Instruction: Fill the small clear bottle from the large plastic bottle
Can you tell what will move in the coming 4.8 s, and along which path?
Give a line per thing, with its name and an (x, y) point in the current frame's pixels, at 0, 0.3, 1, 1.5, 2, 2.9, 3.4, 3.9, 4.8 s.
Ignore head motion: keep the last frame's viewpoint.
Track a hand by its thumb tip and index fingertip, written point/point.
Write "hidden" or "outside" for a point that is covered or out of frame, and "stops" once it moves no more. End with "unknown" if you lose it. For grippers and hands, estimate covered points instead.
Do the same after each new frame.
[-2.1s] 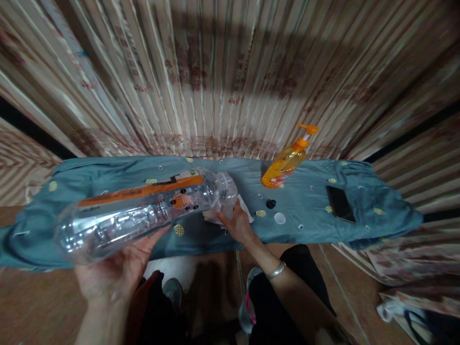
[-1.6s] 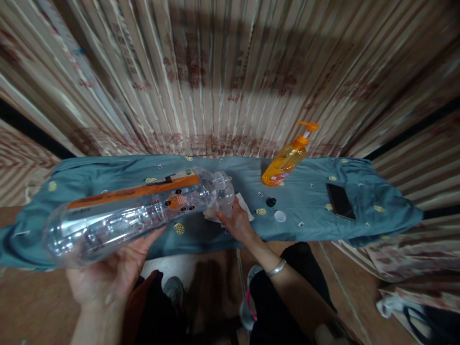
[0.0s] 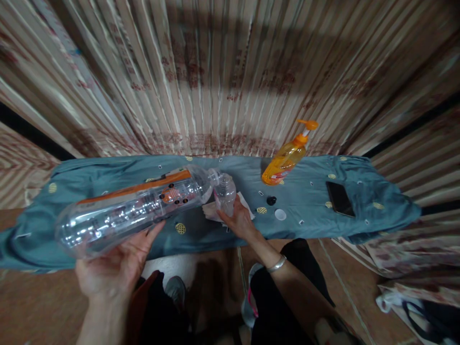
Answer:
large clear plastic bottle with orange label: (134, 212) (134, 211) (132, 212) (136, 212) (138, 210) (138, 208) (138, 207) (139, 207) (141, 203)
left hand: (80, 223)/(111, 197) (81, 222)/(109, 197) (78, 223)/(118, 194) (86, 226)/(112, 194) (88, 223)/(113, 197) (93, 221)/(122, 202) (90, 223)/(123, 201) (88, 222)/(124, 200) (40, 254)/(107, 192)

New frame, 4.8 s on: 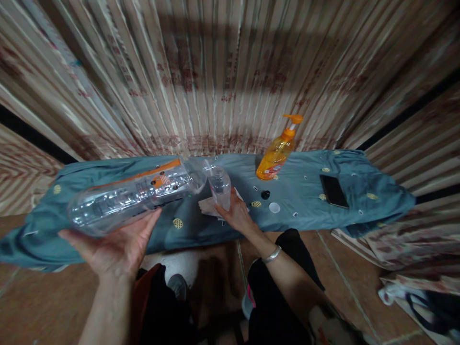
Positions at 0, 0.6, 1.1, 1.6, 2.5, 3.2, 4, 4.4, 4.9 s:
left hand: (48, 235)/(107, 188) (67, 217)/(117, 192) (73, 217)/(121, 192) (70, 216)/(115, 193) (43, 243)/(110, 191) (66, 236)/(109, 187) (74, 232)/(112, 185) (70, 235)/(111, 184) (71, 235)/(111, 184)

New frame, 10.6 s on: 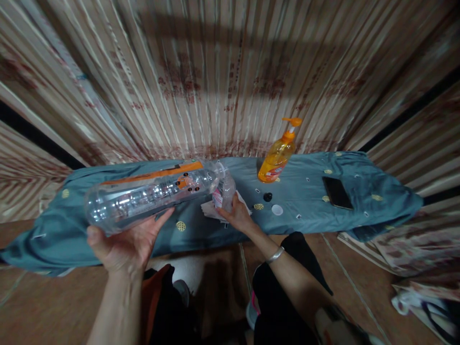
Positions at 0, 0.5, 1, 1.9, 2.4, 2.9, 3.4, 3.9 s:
left hand: (84, 231)/(130, 186) (83, 230)/(133, 188) (87, 231)/(130, 184) (88, 232)/(123, 181) (85, 234)/(121, 181) (84, 235)/(117, 180) (83, 232)/(124, 182) (83, 230)/(125, 182)

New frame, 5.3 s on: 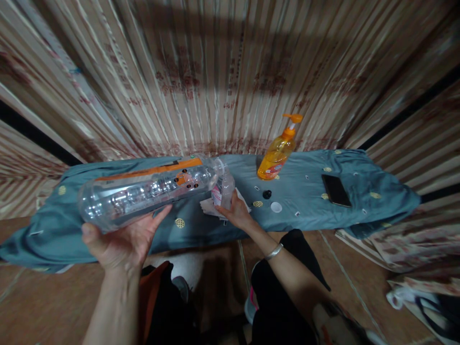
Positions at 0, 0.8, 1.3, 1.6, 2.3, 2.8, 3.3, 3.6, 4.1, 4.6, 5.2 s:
left hand: (74, 227)/(122, 179) (77, 228)/(116, 178) (75, 229)/(114, 179) (77, 225)/(115, 178) (77, 226)/(120, 178) (79, 229)/(127, 183) (79, 230)/(129, 183) (83, 229)/(127, 180) (79, 229)/(117, 177) stops

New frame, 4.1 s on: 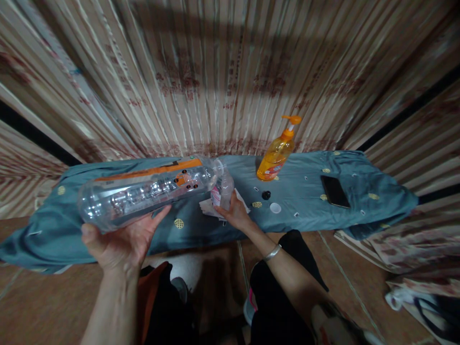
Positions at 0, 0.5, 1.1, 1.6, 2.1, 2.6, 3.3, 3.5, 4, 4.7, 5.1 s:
left hand: (79, 230)/(117, 177) (80, 229)/(121, 181) (77, 229)/(118, 179) (75, 230)/(119, 179) (82, 227)/(120, 178) (78, 227)/(119, 179) (83, 227)/(120, 179) (80, 231)/(127, 181) (86, 227)/(121, 179) (86, 228)/(116, 178) (84, 226)/(125, 181)

